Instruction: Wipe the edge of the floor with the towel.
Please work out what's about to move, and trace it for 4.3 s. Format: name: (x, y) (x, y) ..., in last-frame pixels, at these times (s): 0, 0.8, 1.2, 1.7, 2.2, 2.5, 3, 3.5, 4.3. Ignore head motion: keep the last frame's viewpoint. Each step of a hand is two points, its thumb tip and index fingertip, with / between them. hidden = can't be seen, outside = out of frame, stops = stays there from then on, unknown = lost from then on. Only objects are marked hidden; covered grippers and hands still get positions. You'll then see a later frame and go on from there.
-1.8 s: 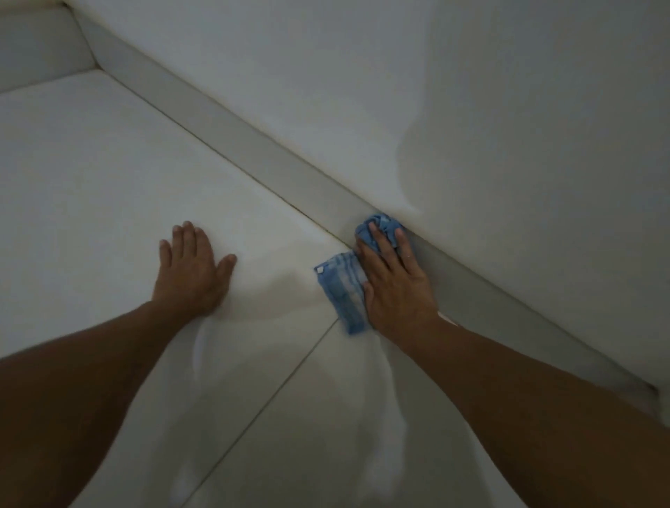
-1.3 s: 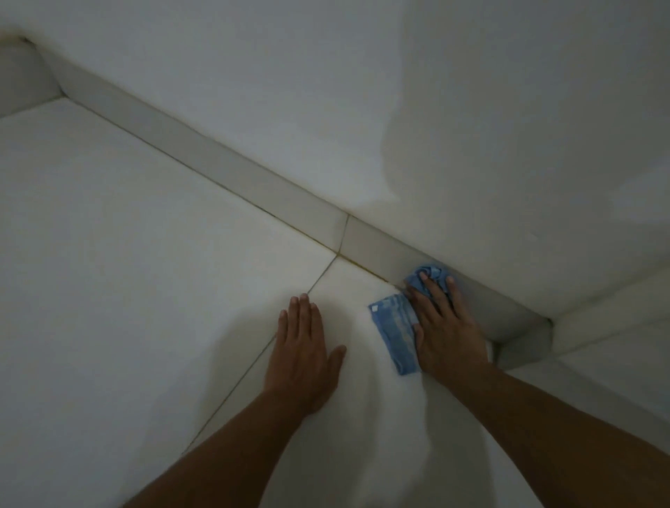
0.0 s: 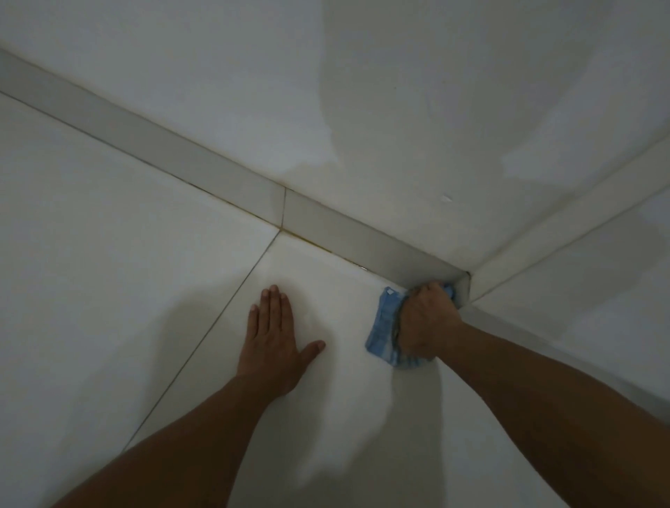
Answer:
blue striped towel: (398, 325) (409, 404) (411, 359) hidden hidden hidden hidden hidden hidden
left hand: (319, 338)/(279, 290) (301, 337)/(285, 296) (292, 488)/(290, 330) unknown
right hand: (398, 327)/(410, 309) (395, 409)/(415, 384) (423, 385)/(411, 377) unknown

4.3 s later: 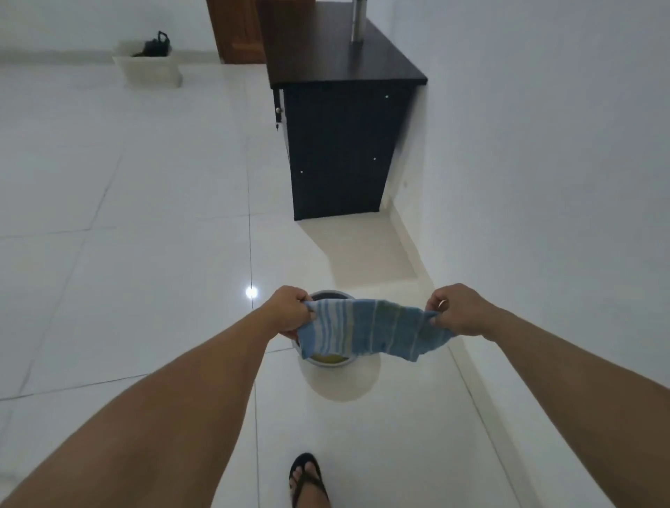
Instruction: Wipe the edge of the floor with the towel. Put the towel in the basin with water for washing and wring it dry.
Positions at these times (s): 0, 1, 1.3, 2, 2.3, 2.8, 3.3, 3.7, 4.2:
blue striped towel: (372, 328) (332, 332) (327, 332) (325, 332) (327, 331) (328, 331) (329, 328) (327, 327) (322, 325)
left hand: (314, 313)/(315, 311) (327, 332)/(321, 317) (331, 337)/(319, 321) (318, 341)/(317, 327) (311, 340)/(310, 331) (327, 343)/(318, 318) (321, 337)/(316, 327) (323, 323)/(328, 326) (328, 324)/(329, 324)
right hand: (432, 319)/(430, 314) (338, 319)/(335, 313) (329, 334)/(327, 319) (332, 339)/(326, 325) (340, 327)/(338, 320) (336, 338)/(333, 320) (340, 327)/(337, 319) (331, 316)/(334, 313) (338, 317)/(329, 303)

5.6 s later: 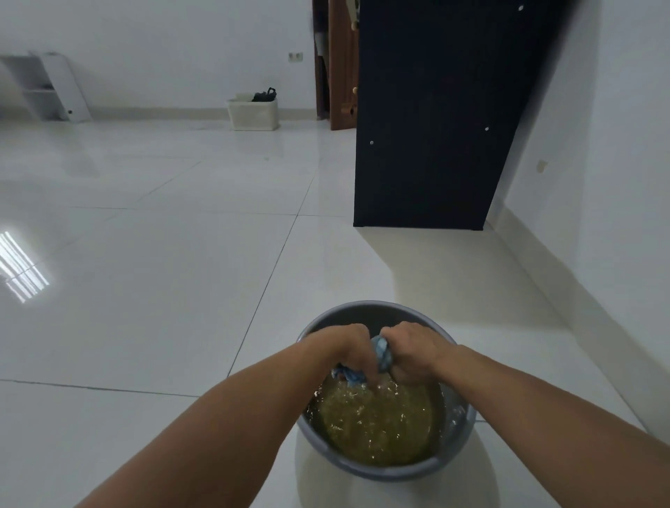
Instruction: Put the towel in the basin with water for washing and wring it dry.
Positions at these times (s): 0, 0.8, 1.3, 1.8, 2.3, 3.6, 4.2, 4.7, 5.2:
blue striped towel: (377, 356) (381, 351) (385, 349) (369, 346) (339, 336) outside hidden hidden hidden
round gray plastic basin: (384, 390) (384, 390) (384, 390) (384, 390) (381, 388) outside hidden hidden hidden
left hand: (370, 386)/(363, 376) (374, 379)/(371, 373) (371, 355)/(370, 344) (360, 355)/(343, 341) (344, 355)/(322, 343) outside/(642, 366) unknown
right hand: (392, 366)/(386, 353) (388, 357)/(387, 342) (396, 366)/(392, 364) (412, 363)/(394, 339) (446, 366)/(454, 340) unknown

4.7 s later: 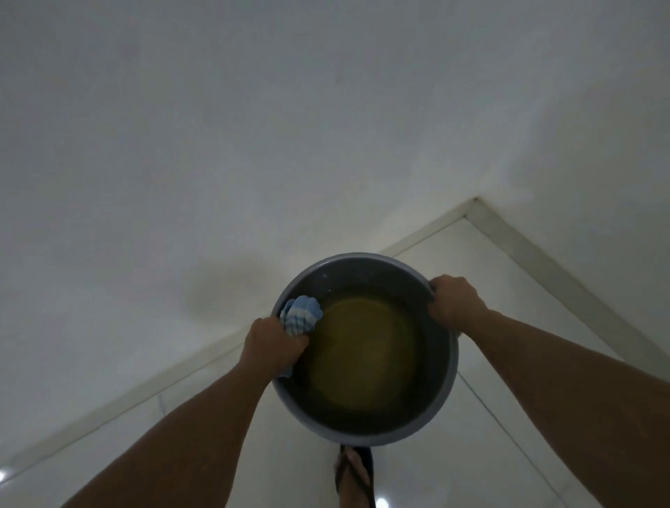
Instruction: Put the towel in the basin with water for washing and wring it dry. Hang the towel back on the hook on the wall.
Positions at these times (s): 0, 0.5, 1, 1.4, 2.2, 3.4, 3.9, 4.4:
blue striped towel: (298, 317) (425, 263) (456, 261) (457, 268) (532, 221) outside hidden hidden
round gray plastic basin: (363, 349) (472, 291) (493, 283) (492, 286) (547, 245) hidden hidden hidden
left hand: (303, 330)/(293, 340) (435, 267)/(431, 268) (466, 264)/(457, 264) (467, 270)/(456, 266) (560, 218)/(547, 217) outside unknown
right hand: (424, 302)/(428, 303) (525, 277)/(526, 278) (540, 280)/(539, 281) (537, 285)/(537, 284) (561, 212)/(558, 205) unknown

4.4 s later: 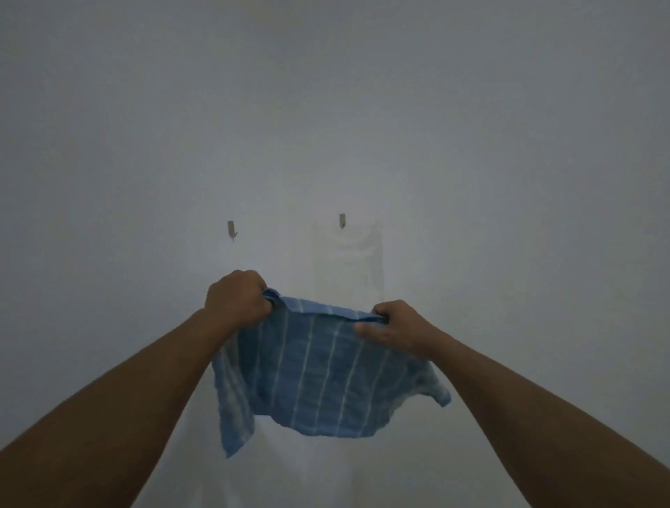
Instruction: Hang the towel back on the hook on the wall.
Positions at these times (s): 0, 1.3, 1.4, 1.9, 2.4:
blue striped towel: (322, 367) (341, 262) (340, 266) (340, 277) (340, 277)
left hand: (269, 301)/(259, 306) (316, 228)/(320, 224) (323, 235)/(318, 235) (324, 245)/(316, 250) (326, 263)/(315, 264)
right hand: (354, 325)/(376, 332) (353, 224)/(349, 216) (351, 232)/(346, 221) (359, 247)/(359, 245) (362, 266)/(363, 267)

